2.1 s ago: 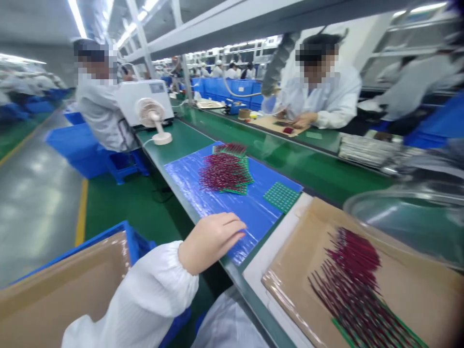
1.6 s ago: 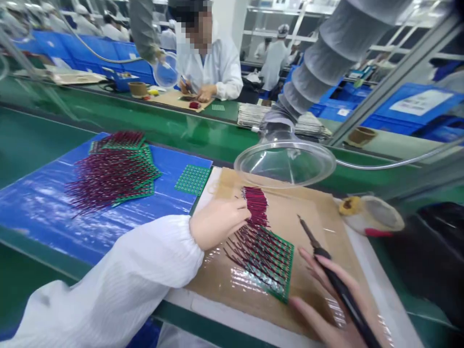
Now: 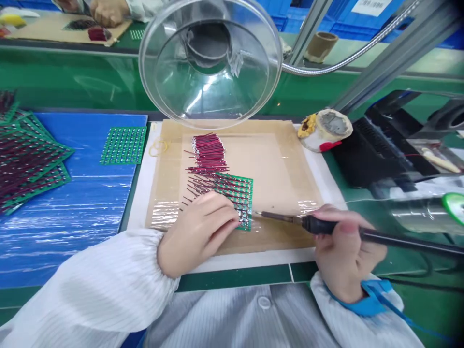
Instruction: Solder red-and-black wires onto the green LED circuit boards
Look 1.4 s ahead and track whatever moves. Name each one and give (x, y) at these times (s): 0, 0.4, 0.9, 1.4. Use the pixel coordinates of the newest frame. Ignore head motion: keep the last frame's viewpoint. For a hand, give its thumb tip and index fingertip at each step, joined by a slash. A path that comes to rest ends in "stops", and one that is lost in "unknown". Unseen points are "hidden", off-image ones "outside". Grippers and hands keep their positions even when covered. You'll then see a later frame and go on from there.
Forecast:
black soldering iron: (341, 230) (332, 236) (327, 239) (328, 236)
right hand: (342, 222)/(317, 219) (309, 225)/(294, 227) (304, 230)/(292, 228) (303, 225)/(293, 223)

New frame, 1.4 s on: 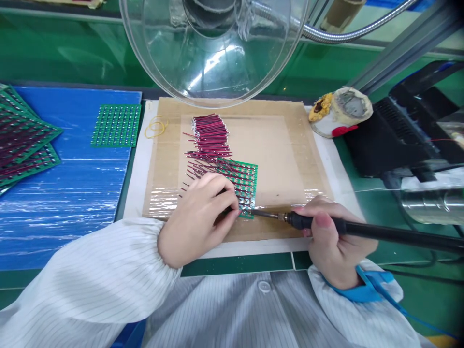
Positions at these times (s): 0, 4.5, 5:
left hand: (238, 209)/(236, 214) (101, 158)/(106, 157) (200, 137)/(199, 141)

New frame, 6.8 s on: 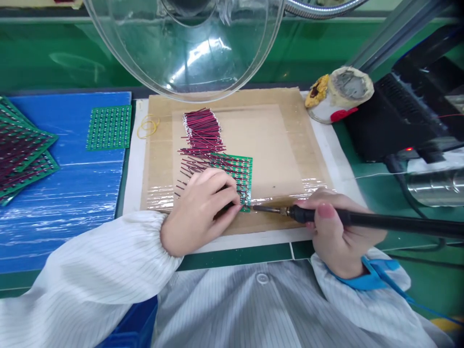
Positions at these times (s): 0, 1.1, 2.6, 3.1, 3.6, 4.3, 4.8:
black soldering iron: hidden hidden hidden hidden (327, 189) (278, 201) (279, 195)
green circuit board full of soldered wires: (233, 181) (230, 185) outside (7, 167) stops
bare green LED circuit board: (109, 128) (109, 128) (109, 128) (111, 125) (239, 219) (244, 205) (240, 206)
left hand: (238, 204)/(237, 207) (236, 211)/(235, 214) (43, 163)/(46, 145) (93, 149)/(113, 140) (219, 266)/(237, 237) (206, 161)/(207, 164) (208, 164)/(212, 165)
right hand: (312, 205)/(301, 205) (359, 197)/(332, 203) unknown

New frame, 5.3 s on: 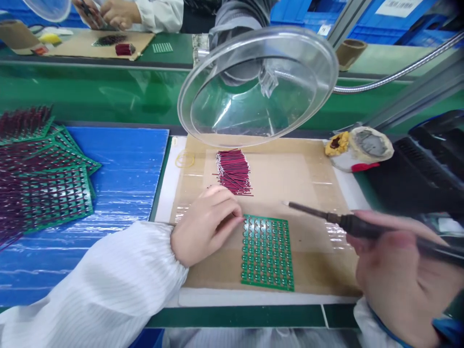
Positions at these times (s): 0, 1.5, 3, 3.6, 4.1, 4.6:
black soldering iron: hidden (331, 230) (433, 224) (371, 237) (352, 238) (346, 242)
short red-and-black wire: hidden hidden (246, 192) (246, 202) (250, 218) (249, 217)
left hand: (240, 216)/(239, 222) (240, 215)/(239, 223) (241, 200)/(246, 196) (246, 204)/(248, 205) (247, 217)/(247, 221) (248, 218)/(247, 222)

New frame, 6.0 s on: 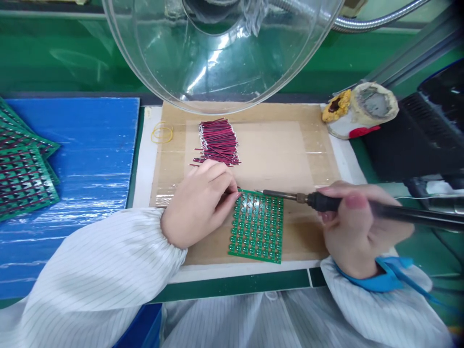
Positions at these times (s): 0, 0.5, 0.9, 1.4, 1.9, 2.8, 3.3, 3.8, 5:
black soldering iron: (359, 206) (386, 207) (382, 209) (361, 211) (347, 212) (427, 190) (393, 204) (363, 216) (352, 213)
short red-and-black wire: hidden hidden hidden hidden hidden hidden hidden (239, 178) (246, 195)
left hand: (238, 192)/(233, 195) (232, 179)/(228, 188) (247, 192)/(251, 192) (243, 193)/(243, 196) (242, 195)/(241, 199) (244, 190)/(241, 194) (231, 158)/(231, 158) (236, 186)/(241, 178) (246, 193)/(243, 197)
right hand: (345, 192)/(324, 193) (376, 193)/(348, 191) (369, 194)/(343, 193) (339, 199)/(322, 197) (315, 203)/(307, 198) outside/(403, 175) unknown

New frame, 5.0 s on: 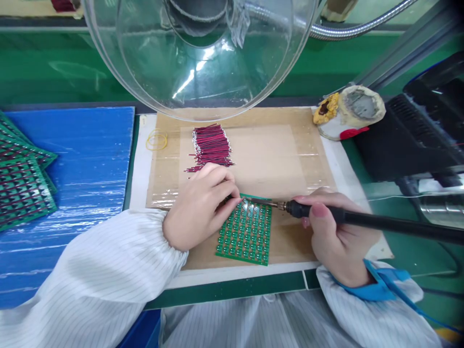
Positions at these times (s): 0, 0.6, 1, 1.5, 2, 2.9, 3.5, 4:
black soldering iron: (339, 215) (370, 213) (373, 213) (312, 225) (343, 222) (345, 219) (342, 218) (458, 175)
short red-and-black wire: hidden hidden hidden (227, 165) (233, 181) (243, 200) (243, 199) hidden
left hand: (238, 197)/(236, 201) (233, 175)/(230, 175) (228, 166)/(230, 167) (225, 167)/(222, 167) (231, 186)/(237, 183) (243, 199)/(241, 202) (242, 198)/(240, 202) (242, 186)/(235, 187)
right hand: (308, 206)/(299, 202) (357, 197)/(333, 200) (359, 198)/(332, 197) (271, 222)/(277, 186) (302, 209)/(304, 185) (311, 209)/(302, 206) (308, 210)/(302, 205) outside/(456, 151)

